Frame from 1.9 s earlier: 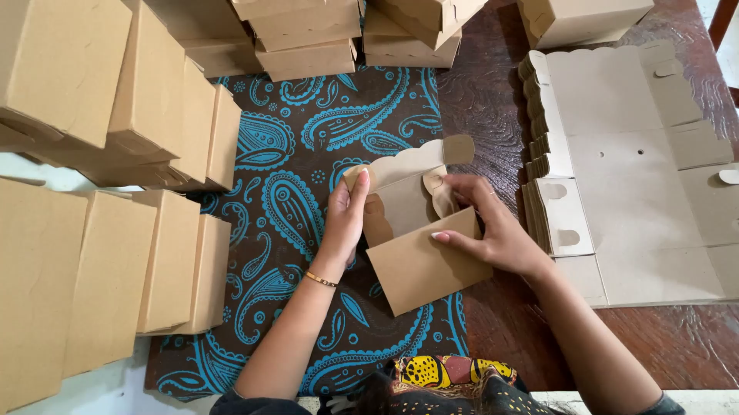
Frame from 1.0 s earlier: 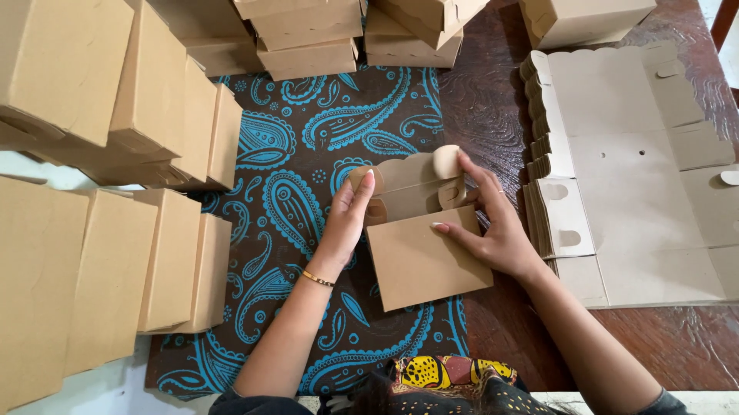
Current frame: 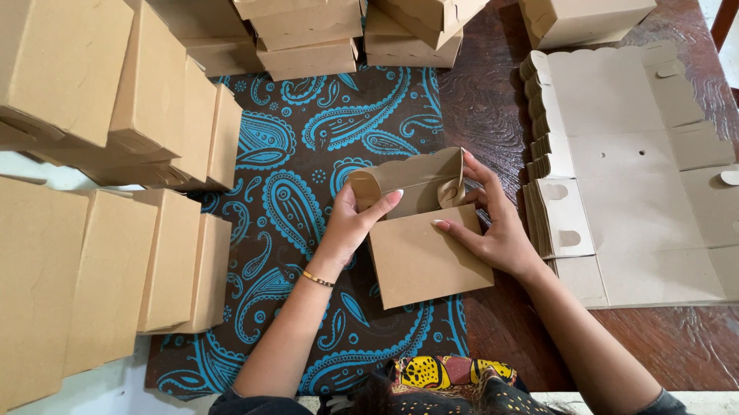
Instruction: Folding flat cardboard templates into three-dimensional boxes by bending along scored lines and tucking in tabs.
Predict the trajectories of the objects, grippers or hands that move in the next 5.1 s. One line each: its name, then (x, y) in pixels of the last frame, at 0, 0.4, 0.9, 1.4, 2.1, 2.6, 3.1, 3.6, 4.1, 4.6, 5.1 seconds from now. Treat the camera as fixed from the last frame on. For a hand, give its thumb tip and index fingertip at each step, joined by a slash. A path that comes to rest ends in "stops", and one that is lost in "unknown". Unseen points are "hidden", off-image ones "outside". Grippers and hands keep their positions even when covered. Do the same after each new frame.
brown cardboard box with scalloped lid: (421, 228) (421, 228) (444, 148) (430, 219) (425, 237) (421, 226) (413, 249) (413, 242) (428, 225) (433, 221) (439, 230)
left hand: (404, 193)/(387, 177) (398, 195)/(383, 166) (423, 75)/(365, 5) (384, 108)/(376, 54) (462, 95)/(439, 89) (429, 124)/(439, 97) (458, 131)/(440, 110) (426, 134)/(425, 131) (466, 109)/(462, 107) (472, 120)/(477, 93) (479, 125)/(483, 93)
right hand: (444, 226)/(472, 155) (438, 222)/(467, 147) (481, 123)/(518, 35) (474, 136)/(491, 82) (435, 168)/(434, 95) (459, 160)/(475, 134) (450, 166)/(446, 166) (452, 165)/(457, 161) (476, 131)/(485, 140) (499, 97)/(508, 117) (499, 96)/(514, 122)

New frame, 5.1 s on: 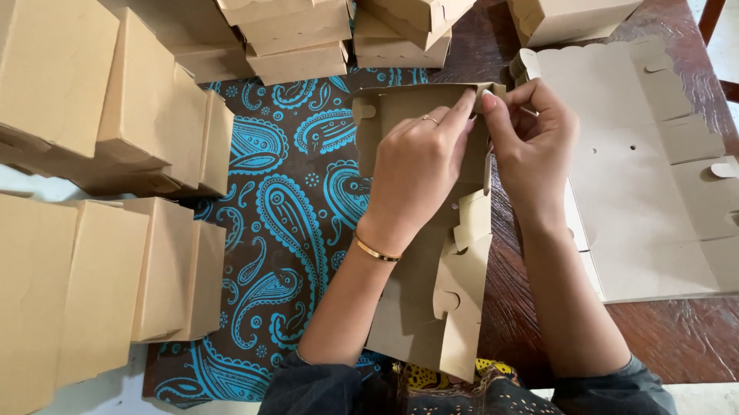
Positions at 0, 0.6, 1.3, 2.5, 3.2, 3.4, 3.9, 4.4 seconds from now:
brown cardboard box with scalloped lid: (432, 231) (429, 222) (431, 217) (500, 213) (483, 218) (476, 214) (478, 211) (482, 203)
left hand: (468, 125)/(471, 93) (443, 113)/(449, 84) (464, 125)/(465, 81) (468, 167)/(498, 80) (475, 109)/(450, 142) (473, 105)/(451, 138) (466, 101)/(446, 132) (474, 102)/(471, 120)
right hand: (487, 96)/(502, 121) (471, 104)/(471, 105) (491, 105)/(521, 60) (558, 82)/(557, 95) (496, 108)/(501, 101) (483, 115)/(485, 107) (478, 120)/(476, 107) (494, 117)/(496, 88)

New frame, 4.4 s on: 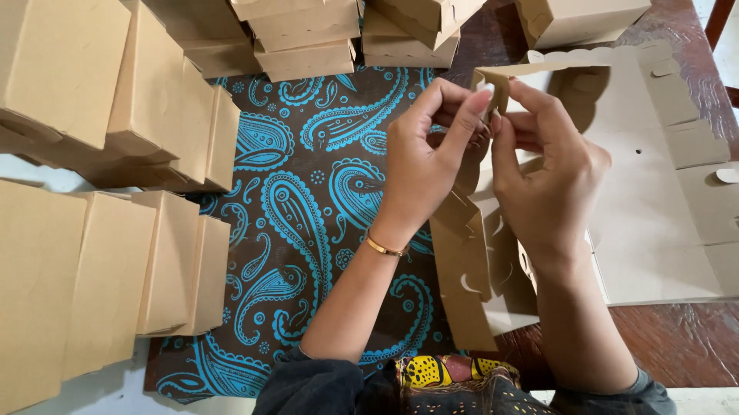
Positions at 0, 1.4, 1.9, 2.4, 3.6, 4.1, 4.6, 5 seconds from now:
brown cardboard box with scalloped lid: (491, 202) (420, 144) (436, 155) (448, 161) (442, 113) (436, 106) (441, 101) (491, 103)
left hand: (487, 100)/(482, 119) (287, 63)/(298, 41) (401, 75)/(397, 73) (435, 101)/(420, 71) (478, 136)/(482, 95) (469, 129)/(481, 87) (477, 124)/(495, 73) (520, 155)/(516, 86)
right hand: (505, 117)/(508, 87) (460, 196)/(486, 153) (447, 196)/(473, 137) (488, 148)/(504, 116) (496, 113)/(504, 134) (495, 109)/(506, 127) (496, 104)/(520, 73) (542, 87)/(552, 111)

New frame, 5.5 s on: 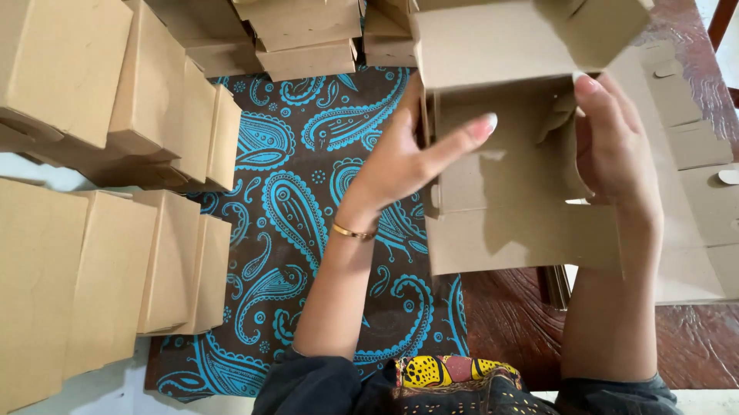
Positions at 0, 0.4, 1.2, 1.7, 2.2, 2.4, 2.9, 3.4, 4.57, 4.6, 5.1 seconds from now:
brown cardboard box with scalloped lid: (514, 127) (509, 126) (515, 115) (515, 104) (515, 101) (507, 109) (496, 144) (486, 150) (434, 156) (430, 161) (423, 190)
left hand: (487, 128)/(467, 62) (501, 145)/(475, 80) (488, 110)/(483, 104) (487, 105)/(473, 126) (492, 104)/(475, 121) (499, 111)/(478, 124) (494, 123)/(469, 96) (458, 144)/(434, 80) (381, 62)/(352, 54) (385, 63)/(358, 56) (453, 105)/(449, 95)
right hand: (588, 83)/(573, 109) (487, 126)/(495, 116) (502, 112)/(511, 109) (491, 120)/(497, 119) (498, 117)/(506, 107) (499, 121)/(504, 109) (491, 129)/(509, 81) (534, 88)/(542, 107) (508, 125)/(512, 133) (501, 135)/(503, 137) (471, 148)/(480, 128)

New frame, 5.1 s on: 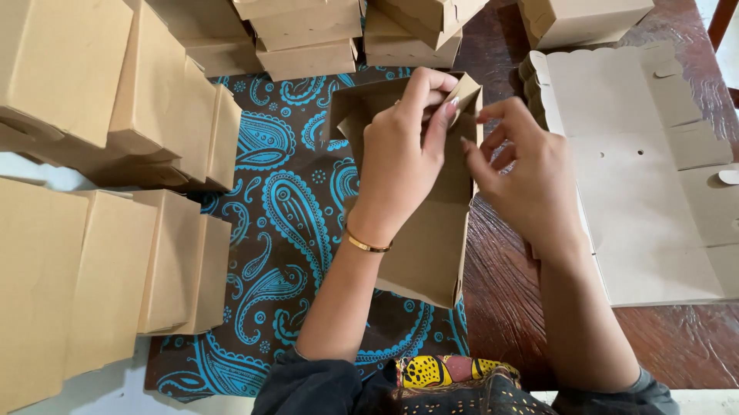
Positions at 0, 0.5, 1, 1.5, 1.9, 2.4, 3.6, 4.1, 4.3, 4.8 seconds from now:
brown cardboard box with scalloped lid: (421, 190) (439, 198) (444, 198) (441, 190) (442, 184) (474, 193) (521, 196) (489, 184) stops
left hand: (451, 105)/(447, 95) (476, 123)/(479, 104) (480, 133)/(489, 101) (478, 126)/(486, 86) (488, 130)/(500, 86) (450, 92)/(445, 60) (512, 196)/(521, 89) (493, 108)/(476, 116) (490, 110)/(477, 109) (484, 102)/(470, 106)
right hand: (470, 149)/(478, 128) (500, 109)/(515, 134) (509, 104)/(522, 133) (507, 99)/(512, 116) (503, 99)/(522, 112) (535, 97)/(536, 79) (585, 72)/(598, 85) (508, 110)/(513, 85) (503, 111)/(507, 88) (496, 118)/(498, 89)

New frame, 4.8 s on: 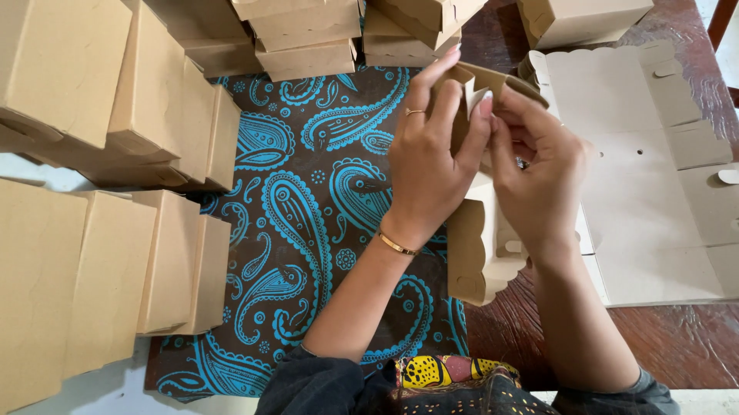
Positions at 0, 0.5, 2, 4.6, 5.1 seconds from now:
brown cardboard box with scalloped lid: (487, 182) (485, 184) (486, 138) hidden hidden
left hand: (482, 102)/(468, 106) (502, 120)/(492, 51) (365, 80)/(433, 71) (389, 90)/(378, 49) (392, 92)/(381, 51)
right hand: (495, 118)/(496, 89) (502, 134)/(486, 83) (519, 114)/(568, 94) unknown

